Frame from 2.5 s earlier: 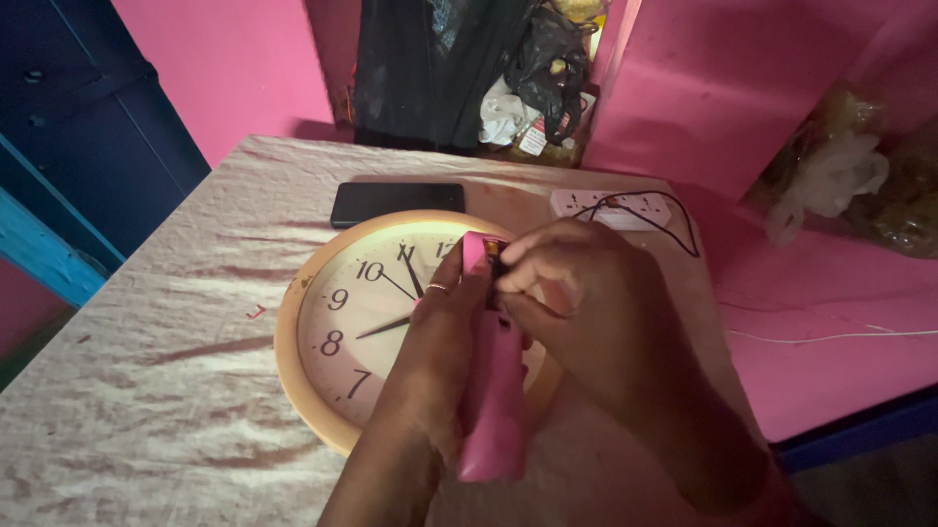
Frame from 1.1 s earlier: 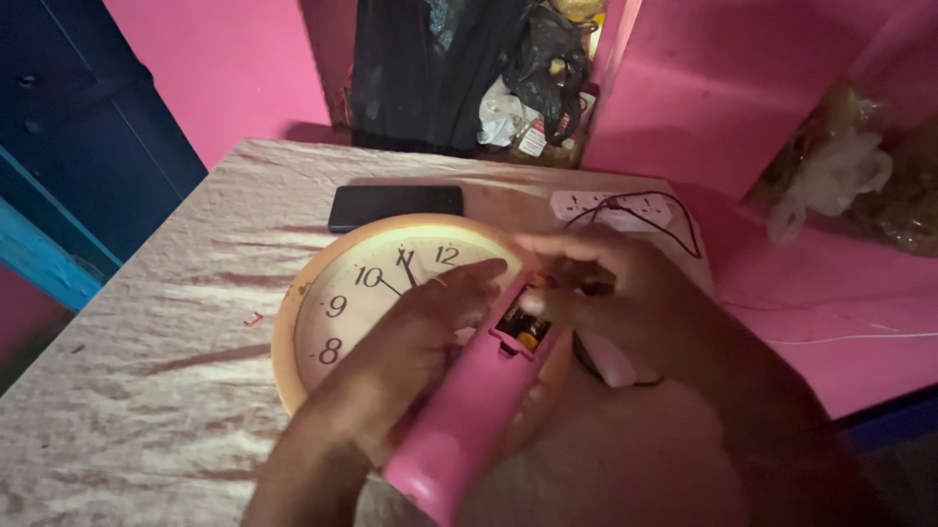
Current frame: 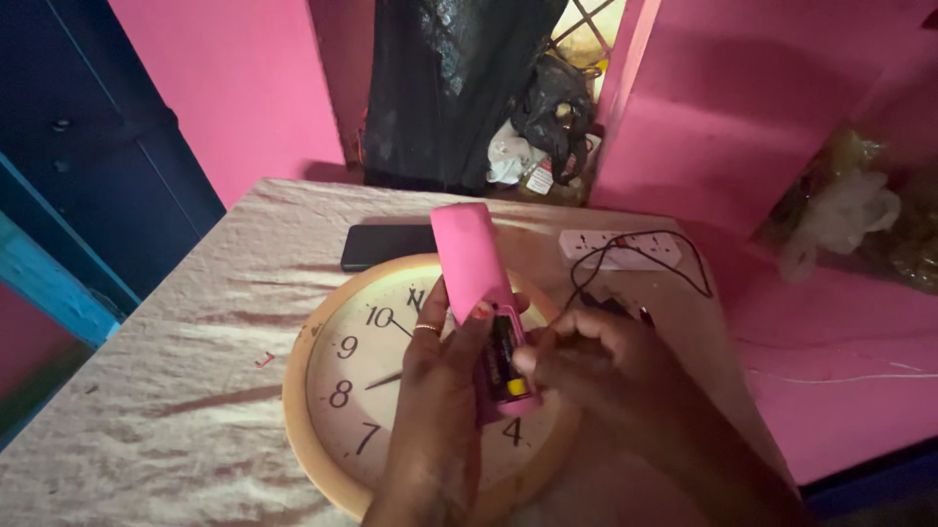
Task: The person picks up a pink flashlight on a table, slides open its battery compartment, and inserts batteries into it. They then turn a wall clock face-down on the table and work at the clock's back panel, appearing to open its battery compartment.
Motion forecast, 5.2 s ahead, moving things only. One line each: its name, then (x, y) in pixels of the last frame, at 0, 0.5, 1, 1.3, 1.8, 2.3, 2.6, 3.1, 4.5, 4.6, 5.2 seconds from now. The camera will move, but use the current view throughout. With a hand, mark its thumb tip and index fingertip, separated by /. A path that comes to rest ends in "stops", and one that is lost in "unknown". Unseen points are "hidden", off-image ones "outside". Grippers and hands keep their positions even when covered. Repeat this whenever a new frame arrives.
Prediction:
pink remote-shaped device: (485, 312) (506, 317) (541, 306) (541, 301) (537, 308) (519, 293) (518, 297) (493, 299) (515, 286) (517, 285) (523, 284)
black and yellow battery: (510, 357) (509, 366) (515, 378) (514, 374) (529, 369) (522, 366) (535, 358) hidden hidden hidden hidden
left hand: (482, 304)/(486, 278) (490, 324)/(508, 285) (514, 316)/(517, 282) (505, 316)/(515, 286) (522, 324)/(520, 283) (523, 332)/(499, 279) (517, 326)/(506, 289) (502, 323)/(478, 280) (537, 337)/(510, 271) (537, 334)/(512, 270) (544, 323)/(538, 280)
right hand: (529, 357)/(526, 357) (555, 265)/(513, 269) (581, 259)/(509, 253) (577, 259)/(512, 254) (561, 274)/(518, 279) (527, 299)/(492, 280) (537, 293)/(536, 264) (529, 328)/(532, 307) (565, 309)/(546, 315) (558, 318)/(532, 315) (559, 298)/(527, 308)

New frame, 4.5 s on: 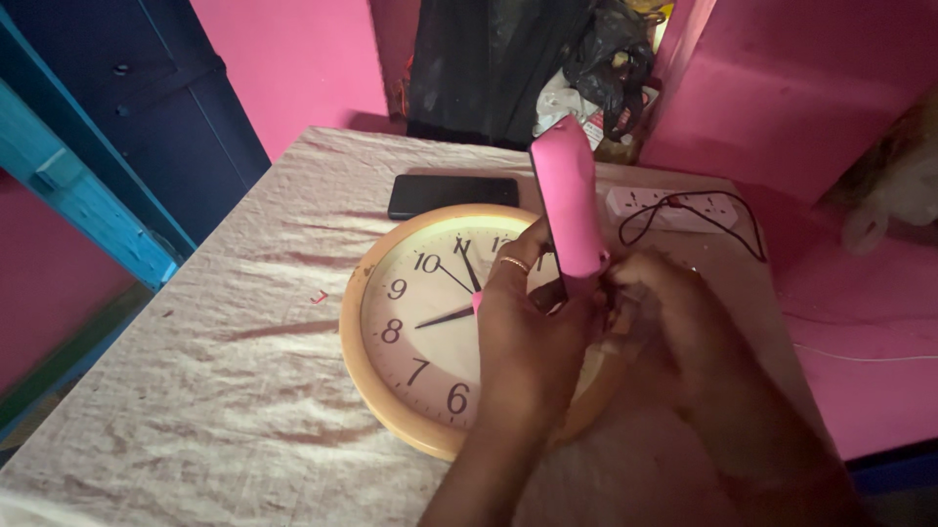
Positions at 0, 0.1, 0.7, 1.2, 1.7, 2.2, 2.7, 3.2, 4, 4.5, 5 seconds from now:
pink remote-shaped device: (579, 237) (583, 235) (593, 231) (578, 228) (579, 229) (571, 214) (574, 218) (569, 218) (558, 234) (540, 278) (574, 249)
black and yellow battery: hidden hidden hidden (622, 299) (625, 298) (620, 286) (625, 290) (625, 285) (614, 294) (570, 315) (574, 302)
left hand: (603, 286)/(577, 220) (603, 283)/(580, 219) (614, 271)/(608, 229) (599, 237)/(595, 237) (594, 238)/(590, 232) (590, 229)/(586, 224) (595, 232)/(589, 228) (589, 231)/(585, 219) (576, 242)/(567, 223) (536, 245)/(506, 228) (572, 286)/(559, 255)
right hand: (628, 264)/(605, 272) (622, 271)/(593, 269) (632, 246)/(596, 256) (617, 255)/(599, 278) (620, 252)/(599, 273) (617, 244)/(581, 248) (614, 243)/(608, 257) (608, 236)/(625, 266) (603, 274)/(579, 262) (585, 318)/(562, 255) (589, 299)/(575, 247)

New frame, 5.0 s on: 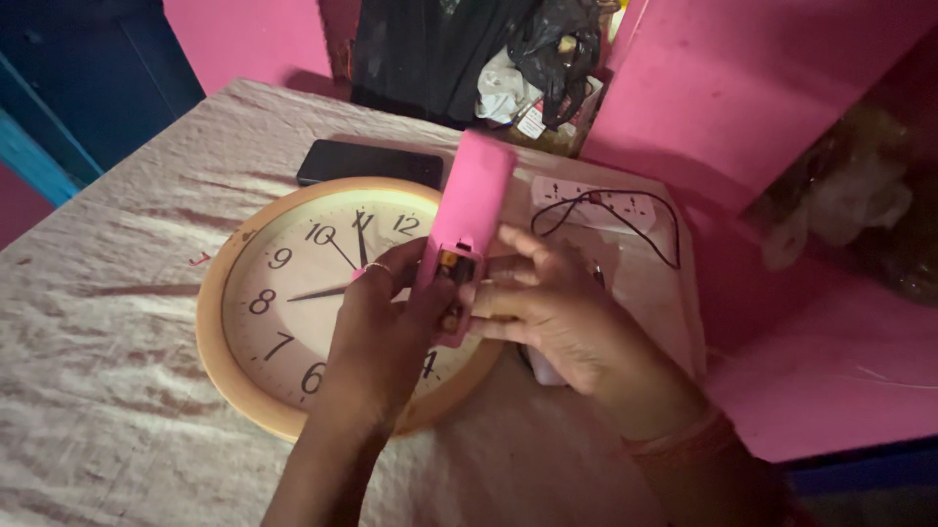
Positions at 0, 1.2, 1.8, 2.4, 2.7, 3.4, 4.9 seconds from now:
pink remote-shaped device: (465, 237) (466, 274) (479, 274) (482, 278) (480, 285) (480, 288) (474, 301)
black and yellow battery: (459, 291) (389, 237) (427, 221) (439, 227) stops
left hand: (451, 275)/(451, 243) (400, 207)/(358, 198) (424, 205)/(413, 188) (432, 217)/(422, 194) (436, 217)/(424, 195) (431, 218)/(420, 211) (450, 236)/(419, 199)
right hand: (467, 290)/(476, 236) (531, 285)/(466, 256) (494, 275)/(476, 236) (497, 253)/(468, 225) (494, 255)/(465, 243) (494, 262)/(468, 237) (493, 274)/(484, 259)

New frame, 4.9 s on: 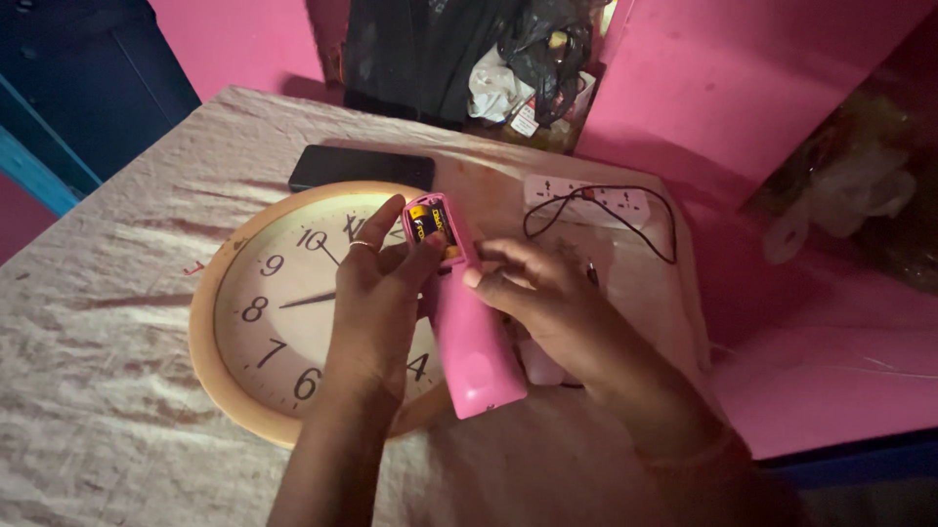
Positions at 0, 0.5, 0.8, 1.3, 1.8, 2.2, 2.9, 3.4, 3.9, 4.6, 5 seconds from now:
pink remote-shaped device: (463, 305) (456, 321) (468, 300) (463, 221) (446, 208) (445, 198) (437, 202) (437, 205) (429, 223) (472, 219) (519, 242)
black and yellow battery: (424, 233) (455, 240) (476, 224) hidden hidden hidden hidden hidden (498, 272) (481, 283) (517, 289)
left hand: (436, 239)/(405, 203) (451, 242)/(452, 222) (459, 244)/(485, 233) (368, 186)/(418, 181) (450, 204)/(461, 186) (455, 195)/(468, 173) (445, 199)/(448, 178) (449, 198)/(446, 168) (438, 200)/(390, 164) (463, 242)/(458, 208) (509, 261)/(504, 228)
right hand: (481, 277)/(472, 262) (472, 288)/(472, 207) (486, 253)/(508, 189) (520, 217)/(532, 200) (507, 245)/(490, 226) (508, 240)/(490, 225) (498, 240)/(479, 228) (490, 251)/(476, 240) (486, 238)/(474, 247) (501, 225)/(476, 238) (527, 209)/(511, 209)

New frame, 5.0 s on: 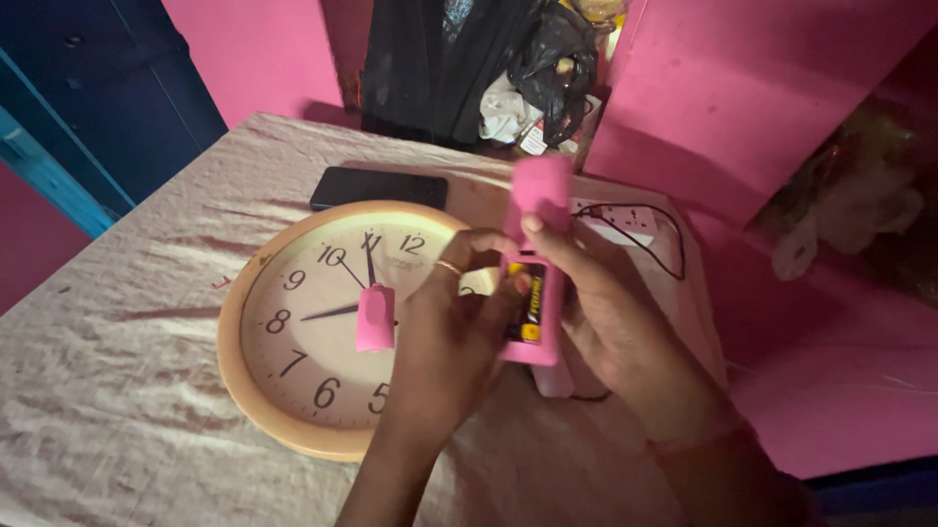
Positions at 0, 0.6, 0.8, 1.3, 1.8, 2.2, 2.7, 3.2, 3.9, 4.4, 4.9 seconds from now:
pink remote-shaped device: (535, 261) (559, 260) (567, 256) (587, 251) (587, 254) (591, 253) (587, 259) (593, 253) (564, 255) (529, 238) (526, 239)
black and yellow battery: (533, 305) (537, 298) (542, 293) (553, 280) (552, 293) (559, 286) (557, 294) (566, 293) (539, 299) (518, 264) (525, 264)
left hand: (526, 279)/(522, 248) (522, 292)/(524, 242) (530, 282)/(529, 233) (542, 281)/(542, 241) (545, 281)/(553, 255) (546, 288)/(559, 255) (553, 275)/(561, 255) (553, 284)/(555, 280) (532, 273)/(545, 276) (490, 238)/(505, 260) (499, 239)/(508, 262)
right hand: (543, 229)/(527, 229) (553, 209)/(520, 222) (564, 200)/(541, 213) (586, 198)/(556, 204) (587, 200)/(554, 203) (597, 201)/(554, 213) (606, 210)/(572, 213) (605, 200)/(574, 201) (573, 225)/(601, 195) (507, 288)/(539, 219) (497, 283)/(530, 220)

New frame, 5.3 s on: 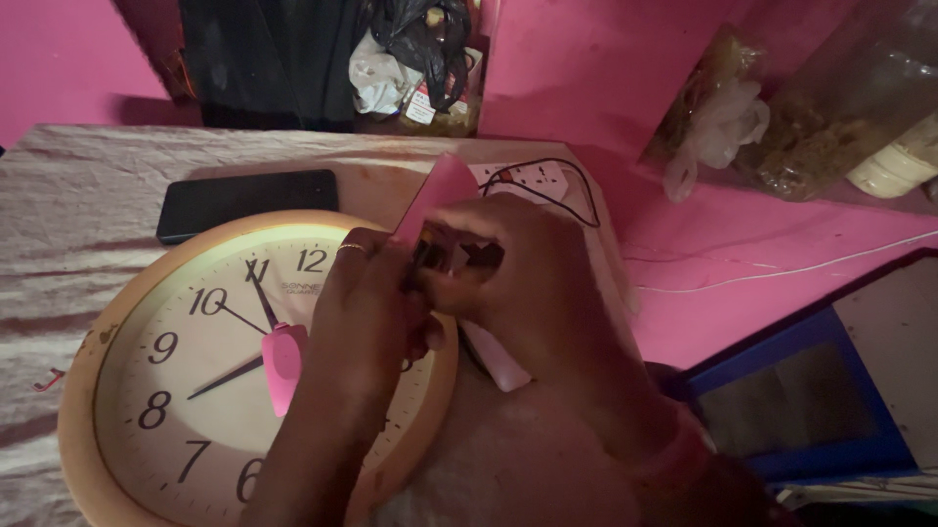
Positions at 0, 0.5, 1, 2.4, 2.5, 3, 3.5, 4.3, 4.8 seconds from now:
pink remote-shaped device: (428, 234) (421, 240) (421, 247) (400, 258) (400, 256) (394, 251) (405, 270) (407, 250) (416, 250)
black and yellow battery: (431, 256) (417, 274) (417, 273) (396, 276) (398, 273) (373, 280) (392, 252) (446, 269) (448, 257)
left hand: (396, 242)/(413, 262) (388, 245)/(401, 269) (383, 250)/(403, 274) (353, 241)/(397, 293) (369, 250)/(401, 296) (337, 249)/(382, 272) (353, 253)/(397, 291) (362, 258)/(407, 300) (373, 260)/(403, 281)
right hand: (421, 285)/(430, 225) (404, 318)/(422, 228) (399, 318)/(419, 230) (391, 307)/(391, 247) (392, 295)/(394, 243) (375, 312)/(376, 260) (405, 264)/(392, 250) (386, 309)/(396, 293) (383, 301)/(396, 265)

